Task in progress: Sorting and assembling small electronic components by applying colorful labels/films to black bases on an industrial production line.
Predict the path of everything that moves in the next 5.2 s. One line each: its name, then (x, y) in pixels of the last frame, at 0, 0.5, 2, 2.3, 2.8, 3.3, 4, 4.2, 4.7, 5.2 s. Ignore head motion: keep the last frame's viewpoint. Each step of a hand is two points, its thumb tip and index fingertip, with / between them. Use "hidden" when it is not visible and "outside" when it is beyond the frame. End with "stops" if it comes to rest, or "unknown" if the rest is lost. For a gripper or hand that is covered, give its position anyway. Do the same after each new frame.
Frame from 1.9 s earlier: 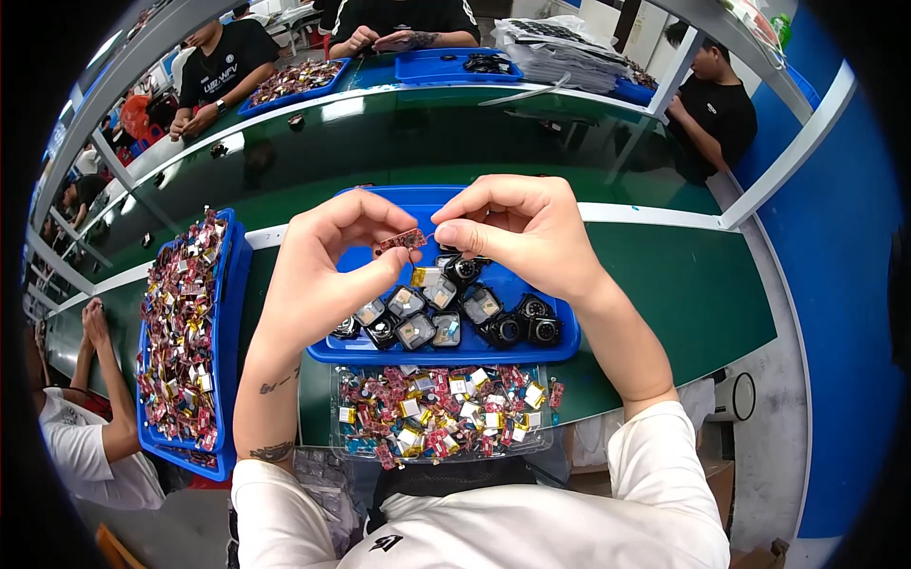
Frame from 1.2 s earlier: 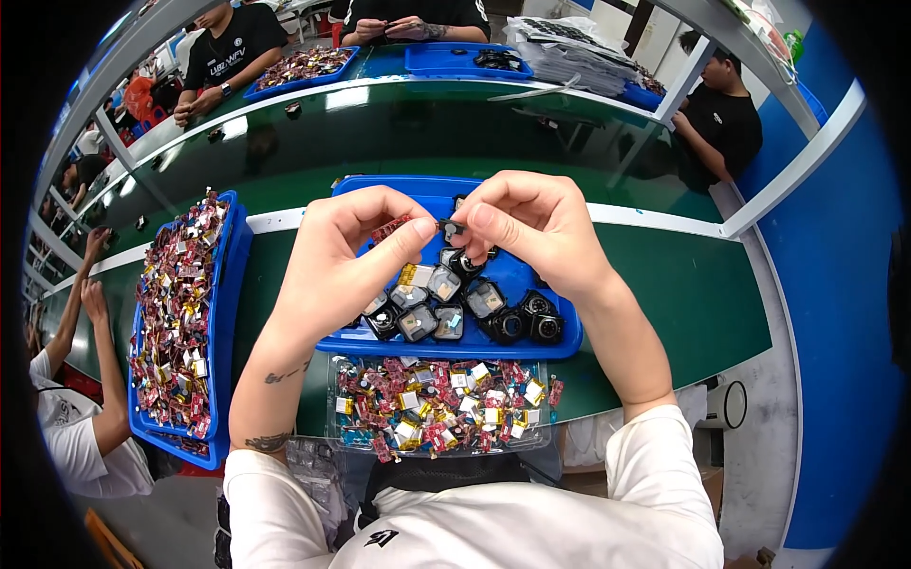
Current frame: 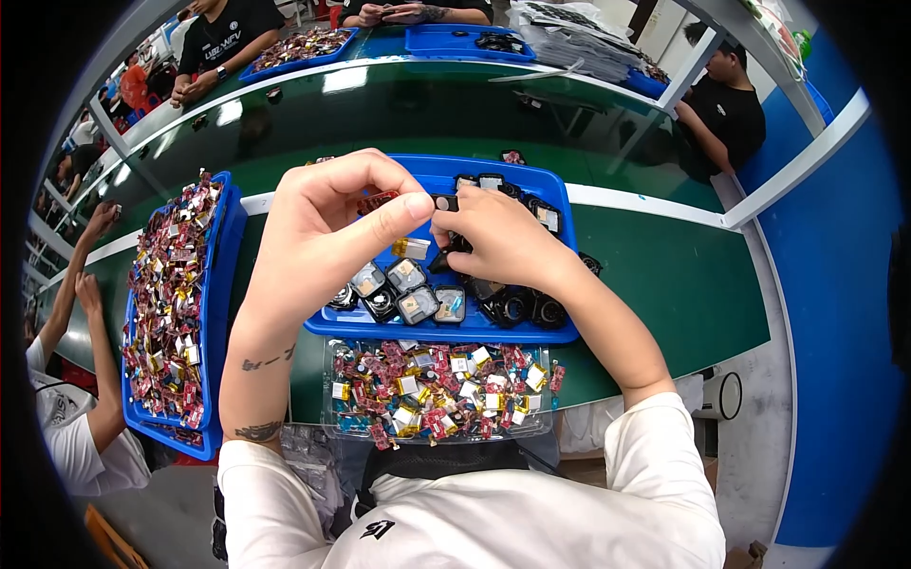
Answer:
red circuit board with battery: (379, 202) (392, 214) (454, 196) (462, 193) (453, 182) (563, 118) (546, 157) stops
black plastic watch case: (444, 260) (456, 202) (479, 198) (492, 194) (471, 185) (572, 124) (549, 161) stops
red circuit board with battery: hidden hidden hidden hidden hidden hidden hidden hidden (475, 381) (416, 189)
left hand: (424, 207)/(420, 212) (421, 207)/(419, 208) (439, 212)/(430, 211) (447, 213)/(444, 213) (443, 197)/(404, 205) (376, 144)/(355, 174) (389, 143)/(405, 171) (422, 181)/(425, 198) (438, 202)/(435, 208) (412, 200)/(409, 181)
right hand: (448, 255)/(444, 235) (446, 210)/(431, 180) (476, 180)/(464, 158) (470, 193)/(474, 175) (462, 192)/(470, 172) (571, 115)/(572, 117) (481, 346)/(497, 328) (447, 379)/(446, 357) (477, 387)/(475, 360) (460, 246)/(469, 199)

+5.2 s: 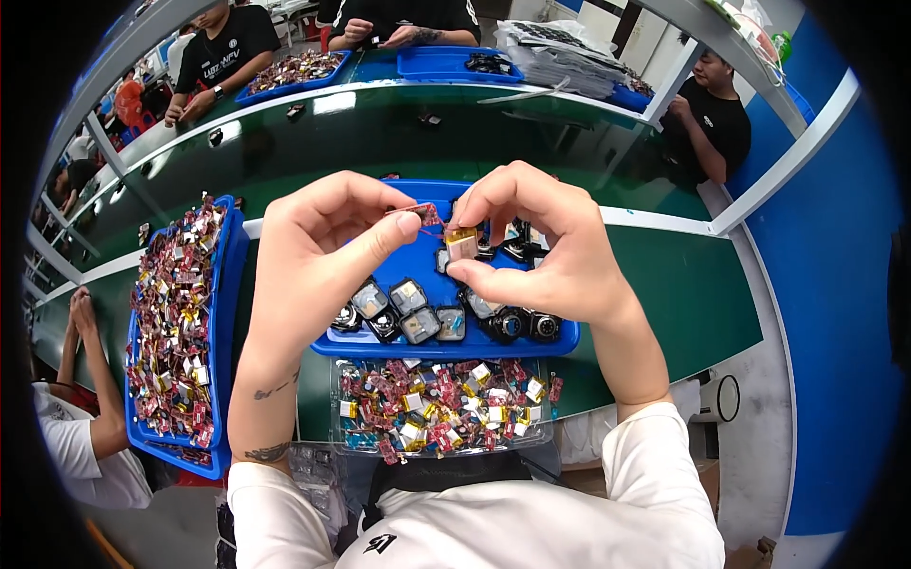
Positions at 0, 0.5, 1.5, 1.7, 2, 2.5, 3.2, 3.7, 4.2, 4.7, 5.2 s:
red circuit board with battery: (419, 215) (433, 257) (437, 240) (433, 238) (428, 238) (399, 231) (407, 238) (413, 242) (403, 238) stops
black plastic watch case: (481, 303) (481, 303) (481, 303) (481, 303) (481, 303) (481, 303) (481, 303) (481, 303) (481, 297) (457, 247) (456, 245)
left hand: (415, 225)/(412, 207) (422, 242)/(417, 253) (436, 249)/(412, 244) (434, 248)/(409, 244) (435, 251)/(409, 240) (438, 238)/(434, 236) unknown
right hand: (460, 266)/(468, 223) (464, 254)/(468, 242) (476, 239)/(459, 227) (477, 241)/(461, 229) (476, 237)/(459, 224) (477, 216)/(466, 201) (481, 203)/(468, 214) (469, 215)/(465, 236) (501, 292)/(500, 270) (463, 248)/(449, 225) (454, 249)/(441, 224)

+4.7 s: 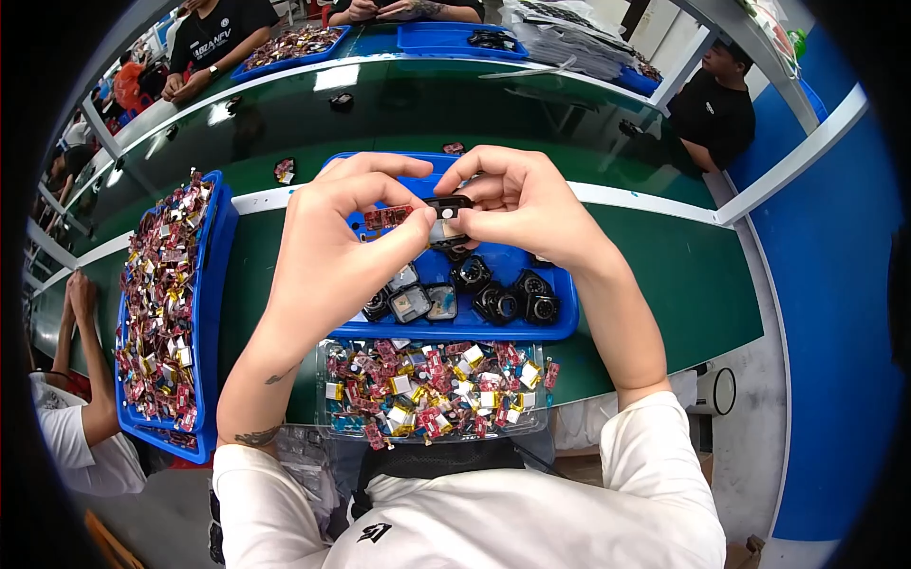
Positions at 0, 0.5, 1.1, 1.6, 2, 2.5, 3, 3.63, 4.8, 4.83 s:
red circuit board with battery: (387, 218) (387, 214) (414, 195) (414, 195) (426, 176) (443, 191) (444, 182) (580, 163) (558, 164) (558, 164)
black plastic watch case: (448, 222) (447, 220) (454, 192) (457, 196) (456, 185) (469, 185) (457, 183) (586, 165) (565, 169) (565, 169)
left hand: (423, 218)/(421, 215) (421, 211)/(416, 210) (423, 205)/(419, 187) (420, 200)/(416, 187) (419, 193)/(409, 184) (434, 215)/(430, 216) (430, 193)/(401, 194) (386, 137)/(374, 188) (438, 236)/(416, 225) (437, 237)/(412, 226)
right hand: (457, 224)/(443, 199) (447, 225)/(433, 198) (464, 177)/(456, 166) (458, 185)/(448, 163) (465, 173)/(452, 148) (466, 178)/(462, 158) (455, 192)/(462, 173) (580, 151)/(586, 159) (460, 246)/(454, 228) (460, 242)/(455, 223)

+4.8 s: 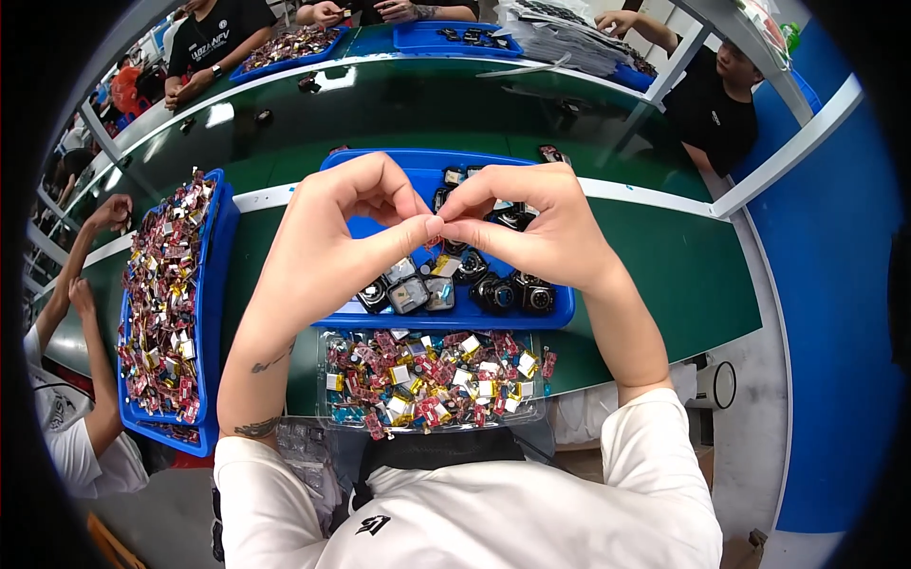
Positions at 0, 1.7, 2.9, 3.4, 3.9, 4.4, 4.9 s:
red circuit board with battery: (433, 238) (423, 221) (379, 203) (364, 201) (363, 201) (378, 208) (382, 211)
black plastic watch case: hidden hidden (449, 202) (440, 211) (437, 200) (431, 204) (430, 208)
left hand: (431, 226)/(407, 216) (426, 225)/(421, 214) (414, 195)/(406, 197) (402, 196)/(398, 199) (404, 185)/(398, 193) (407, 198)/(401, 199) (406, 199)/(401, 201)
right hand: (454, 231)/(448, 213) (460, 205)/(462, 192) (475, 214)/(476, 199) (446, 230)/(460, 212) (454, 196)/(452, 173) (443, 215)/(440, 183) (444, 214)/(443, 187)

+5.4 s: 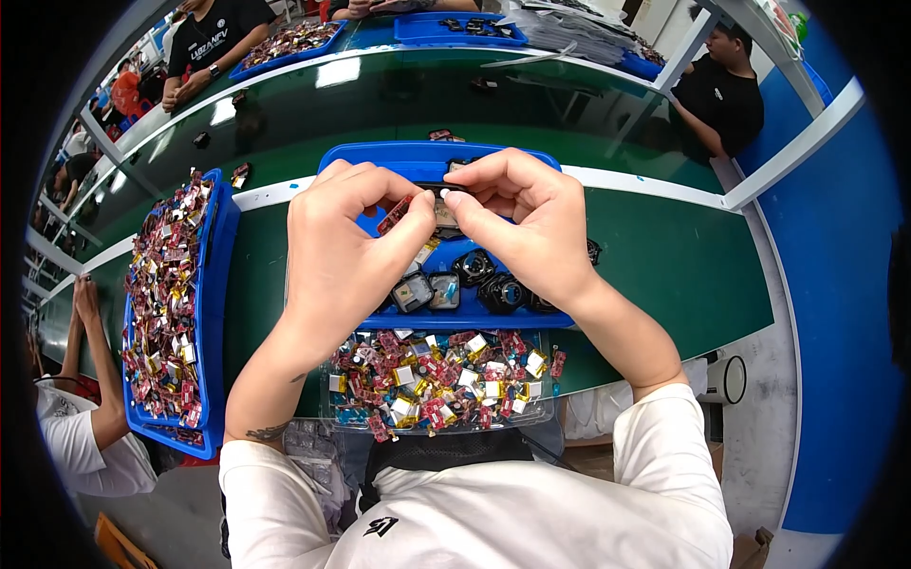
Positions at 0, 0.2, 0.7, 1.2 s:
red circuit board with battery: (394, 215) (400, 217) (387, 200) (436, 193)
black plastic watch case: (446, 209) (451, 211) (446, 187) (463, 190)
left hand: (421, 201)/(412, 206) (425, 202)/(416, 203) (421, 191)/(418, 178) (435, 202)/(435, 181)
right hand: (451, 200)/(451, 182) (459, 195)/(460, 178) (490, 175)/(478, 163) (471, 175)/(466, 160)

